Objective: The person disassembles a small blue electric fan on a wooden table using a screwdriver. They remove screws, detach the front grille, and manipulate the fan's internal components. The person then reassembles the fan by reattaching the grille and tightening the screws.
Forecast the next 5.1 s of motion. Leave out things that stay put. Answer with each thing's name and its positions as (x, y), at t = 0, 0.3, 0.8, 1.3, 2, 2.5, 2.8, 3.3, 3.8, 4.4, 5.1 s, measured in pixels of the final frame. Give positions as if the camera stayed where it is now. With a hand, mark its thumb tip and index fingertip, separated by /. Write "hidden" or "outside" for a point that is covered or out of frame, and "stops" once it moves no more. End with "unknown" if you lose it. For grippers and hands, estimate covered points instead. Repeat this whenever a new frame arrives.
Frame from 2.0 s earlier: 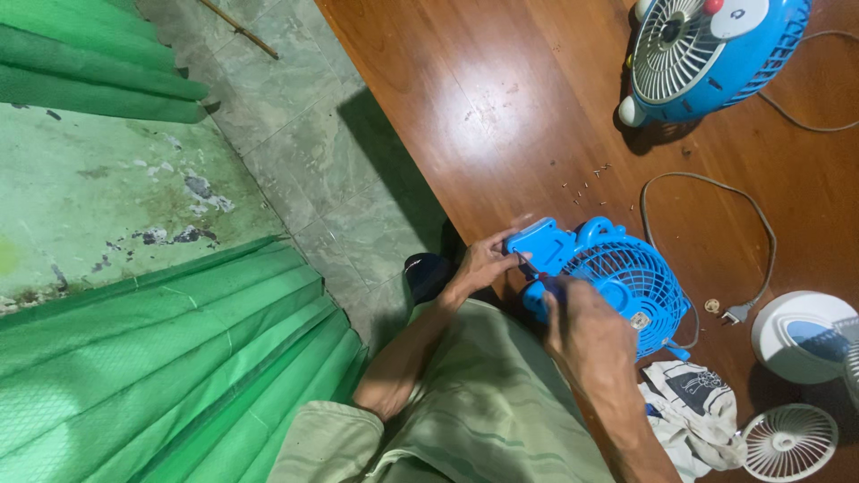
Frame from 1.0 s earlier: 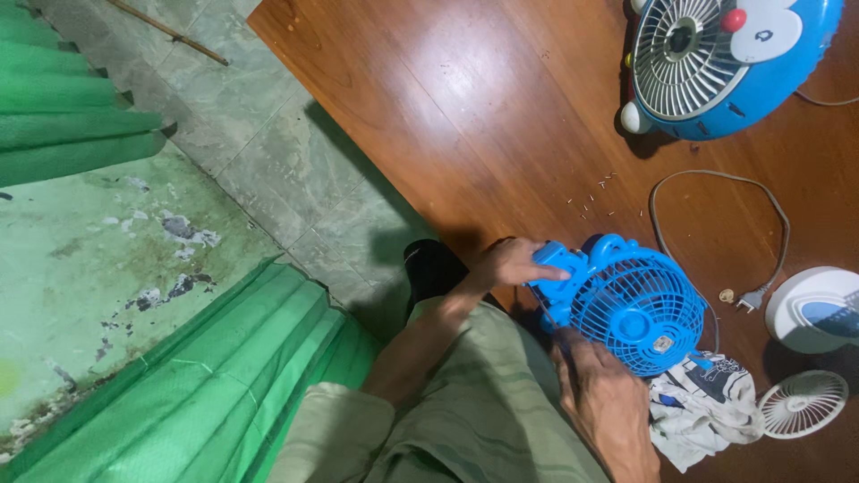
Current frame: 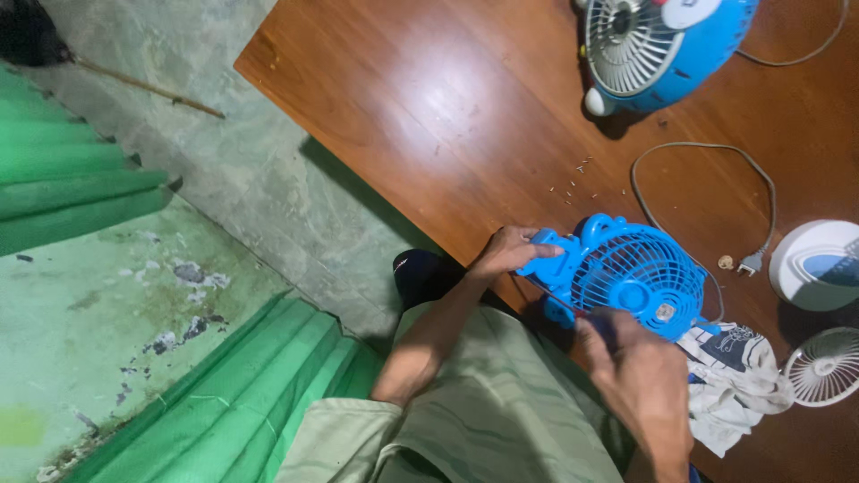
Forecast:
small blue fan with blue grille: (624, 282) (631, 292) (650, 281) (648, 305) (681, 325) (681, 325) (675, 311) (654, 310) (648, 309) stops
dark-handled screwdriver: (580, 313) (652, 300) (644, 270) (614, 272) (619, 280) (623, 311) (622, 337) (606, 336) (605, 330) (611, 318) (616, 295)
left hand: (556, 253)/(553, 240) (542, 243)/(533, 236) (534, 248)/(536, 240) (518, 265)/(520, 260) (522, 228)/(521, 235) (526, 213)/(530, 221) (535, 258)/(534, 230) (529, 260)/(535, 226) (527, 261)/(536, 230) (529, 261)/(536, 236) (528, 261)/(533, 237)
right hand: (581, 325)/(595, 316) (661, 310)/(680, 303) (646, 282)/(664, 282) (618, 284)/(627, 291) (620, 288)/(632, 291) (637, 330)/(636, 332) (642, 354)/(641, 353) (622, 357)/(621, 360) (620, 348)/(618, 352) (628, 334)/(625, 339) (620, 301)/(635, 303)

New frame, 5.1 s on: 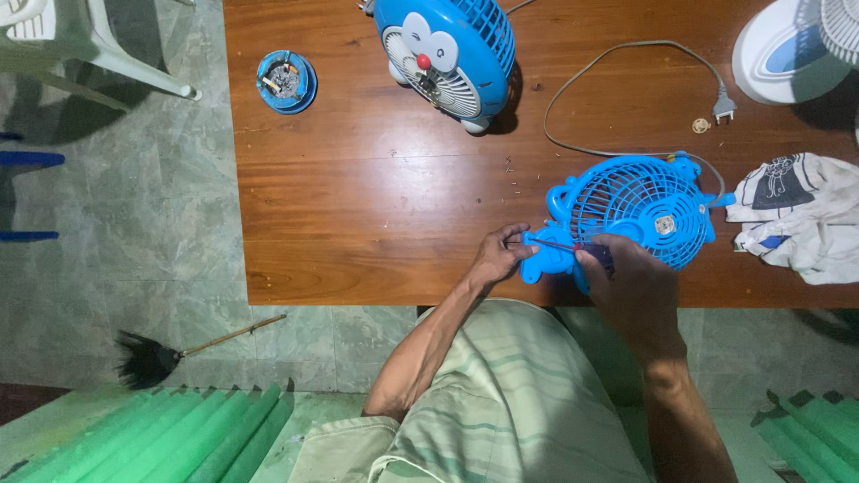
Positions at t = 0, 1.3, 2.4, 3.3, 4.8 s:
dark-handled screwdriver: (576, 250) (562, 250) (548, 243) (555, 246) (558, 245)
left hand: (535, 250)/(527, 227) (537, 253)/(535, 242) stops
right hand: (580, 253)/(596, 242) (569, 261)/(567, 249) (551, 244)/(582, 242) (549, 256)/(574, 244) (555, 249)/(587, 255)

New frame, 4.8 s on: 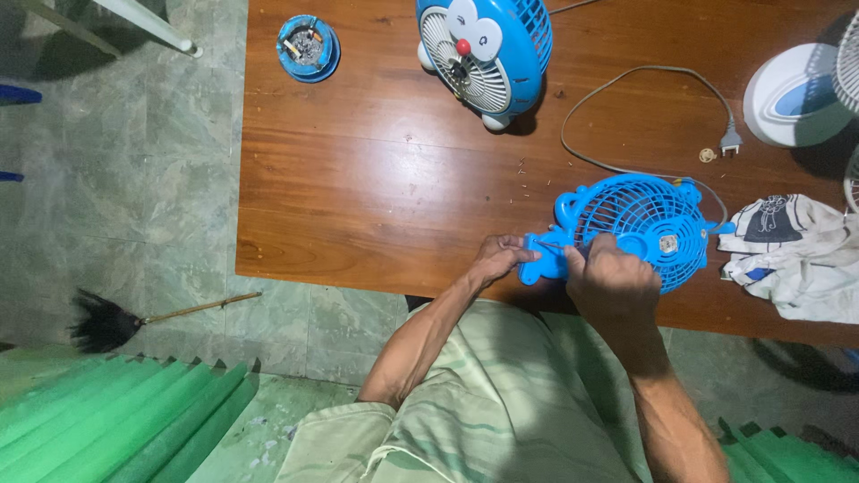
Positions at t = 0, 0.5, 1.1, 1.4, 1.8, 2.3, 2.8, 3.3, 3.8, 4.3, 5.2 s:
dark-handled screwdriver: (566, 250) (568, 250) (568, 252) (568, 251) (570, 249) (573, 255) (587, 247) (582, 198) (578, 194) (597, 212) (648, 302)
right hand: (563, 253)/(594, 262) (561, 258)/(588, 258) (564, 262)/(583, 255) (566, 252)/(584, 256) (566, 255)/(581, 256) (576, 262)/(591, 259) (587, 255)/(602, 248) (589, 203)/(601, 195) (581, 198)/(594, 191) (607, 222)/(614, 212) (657, 315)/(667, 304)

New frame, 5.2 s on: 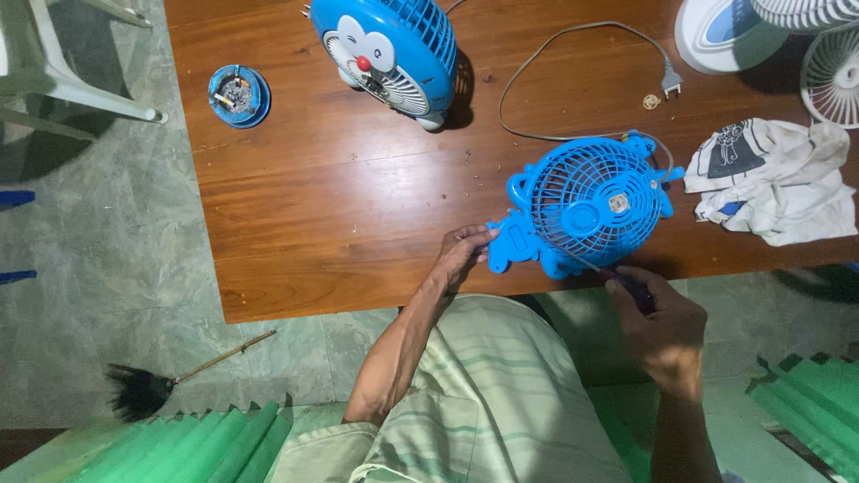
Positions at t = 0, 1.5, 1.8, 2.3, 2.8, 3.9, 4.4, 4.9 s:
dark-handled screwdriver: (604, 272) (584, 263) (579, 261) (592, 277) (589, 289) (600, 285) (597, 269) (579, 256)
right hand: (614, 284)/(624, 270) (588, 272)/(598, 258) (580, 273)/(589, 259) (605, 280)/(608, 292) (619, 294)/(606, 319) (616, 295)/(619, 299) (603, 277)/(617, 273) (584, 262)/(600, 258)

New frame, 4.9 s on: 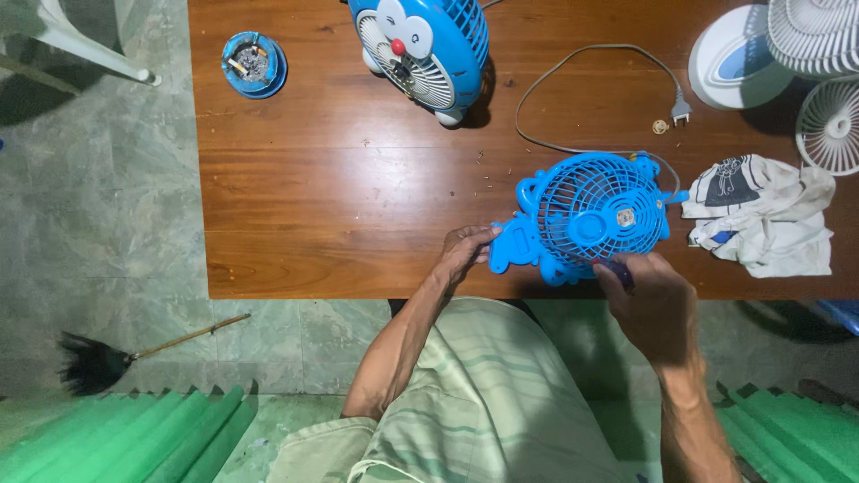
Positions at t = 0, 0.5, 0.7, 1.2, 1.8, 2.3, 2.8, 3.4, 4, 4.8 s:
dark-handled screwdriver: (593, 260) (588, 253) (585, 252) (580, 251) (562, 247) (561, 244) (562, 243) (563, 242) (562, 243) (556, 243)
right hand: (598, 267)/(613, 264) (591, 260)/(606, 258) (587, 257)/(602, 250) (582, 256)/(596, 249) (560, 252)/(580, 254) (557, 245)/(585, 248) stops

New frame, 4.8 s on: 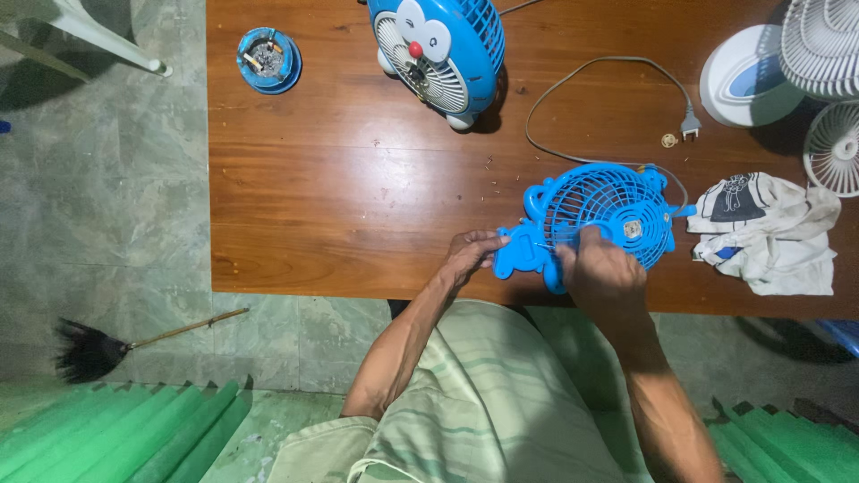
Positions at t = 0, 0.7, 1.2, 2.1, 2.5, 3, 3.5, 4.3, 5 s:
dark-handled screwdriver: (561, 248) (564, 247) (564, 248) (563, 247) (566, 247) (565, 248) (566, 245) (562, 247) (555, 230)
right hand: (561, 248)/(584, 252) (559, 253)/(580, 240) (563, 250)/(586, 255) (561, 245)/(582, 251) (563, 252)/(583, 254) (560, 253)/(576, 251) (560, 251)/(577, 242) (558, 251)/(576, 243) (563, 237)/(569, 229)

